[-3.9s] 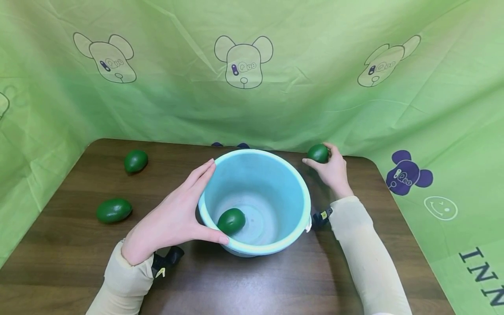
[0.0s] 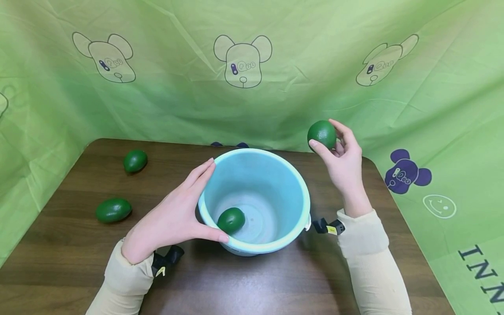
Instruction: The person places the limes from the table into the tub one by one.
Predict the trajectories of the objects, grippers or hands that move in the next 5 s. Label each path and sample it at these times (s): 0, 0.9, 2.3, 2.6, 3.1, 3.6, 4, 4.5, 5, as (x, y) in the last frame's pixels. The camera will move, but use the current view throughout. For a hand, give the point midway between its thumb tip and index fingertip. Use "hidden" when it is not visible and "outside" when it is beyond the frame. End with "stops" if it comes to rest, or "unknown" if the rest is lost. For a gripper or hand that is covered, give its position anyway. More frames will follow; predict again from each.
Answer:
green lime: (322, 136) (322, 137) (315, 150) (310, 157) (300, 169) (284, 185) (276, 194) (269, 206) (268, 211)
right hand: (333, 130) (334, 132) (327, 150) (323, 157) (312, 170) (295, 187) (288, 197) (281, 208) (279, 211)

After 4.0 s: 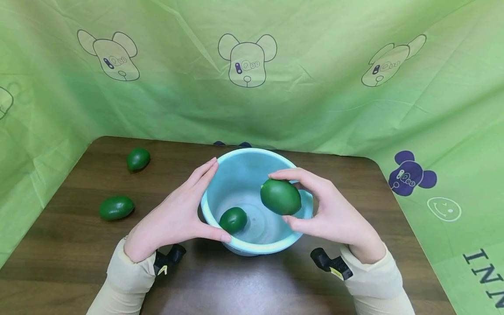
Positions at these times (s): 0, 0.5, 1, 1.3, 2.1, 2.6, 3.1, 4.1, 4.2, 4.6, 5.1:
green lime: (280, 196) (273, 207) (271, 212) (271, 213) (243, 236) stops
right hand: (291, 198) (284, 209) (282, 212) (281, 214) (280, 216) (279, 216) (280, 214) (302, 188) (303, 190) (304, 194) (301, 198)

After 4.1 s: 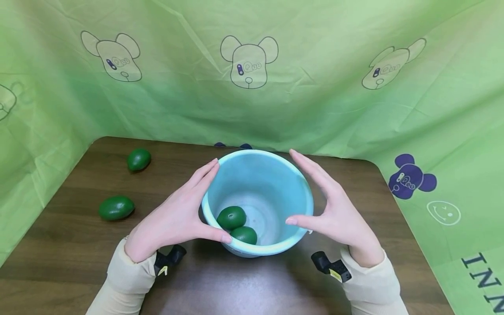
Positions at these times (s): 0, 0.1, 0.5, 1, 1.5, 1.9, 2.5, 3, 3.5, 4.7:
left hand: (238, 197) (239, 197) (238, 197) (238, 197) (239, 198) (239, 198) (229, 187) (205, 172) (187, 165) (135, 172)
right hand: (303, 189) (304, 190) (305, 195) (302, 199) stops

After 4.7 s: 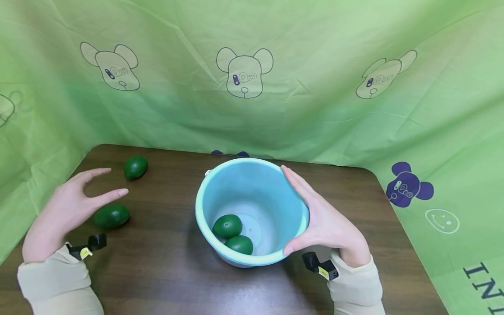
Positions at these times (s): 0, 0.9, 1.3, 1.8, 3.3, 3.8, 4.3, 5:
green lime: (112, 216) (114, 213) (115, 207) (114, 195) (113, 159) (113, 153) (122, 153) (137, 156)
left hand: (131, 180) (137, 208) (136, 200) (132, 187) (128, 152) (127, 148) (135, 149) (149, 152)

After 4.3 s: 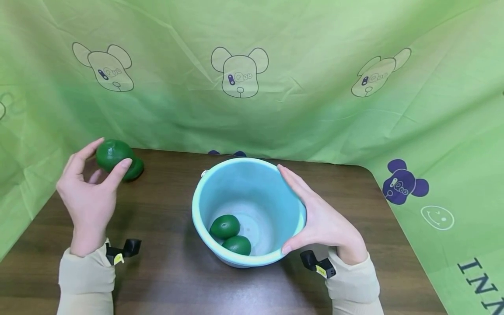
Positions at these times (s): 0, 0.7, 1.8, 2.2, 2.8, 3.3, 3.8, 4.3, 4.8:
green lime: (114, 156) (128, 159) (158, 171) (164, 173) (184, 173) (201, 177) (216, 183) (225, 189) (232, 193)
left hand: (130, 150) (144, 153) (174, 167) (181, 170) (203, 172) (221, 175) (237, 184) (247, 191) (254, 197)

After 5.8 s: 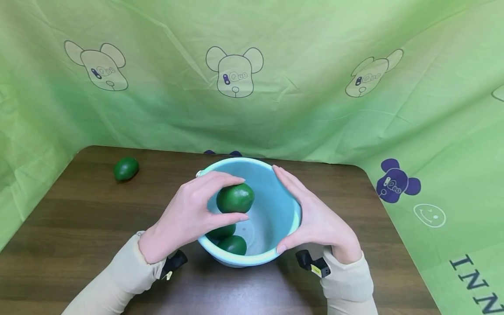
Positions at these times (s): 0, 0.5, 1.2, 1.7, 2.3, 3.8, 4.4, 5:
green lime: (235, 199) (238, 202) (240, 204) (242, 207) (235, 207) stops
left hand: (258, 203) (261, 207) (262, 209) (263, 212) (259, 200) (211, 164) (189, 150) (177, 141)

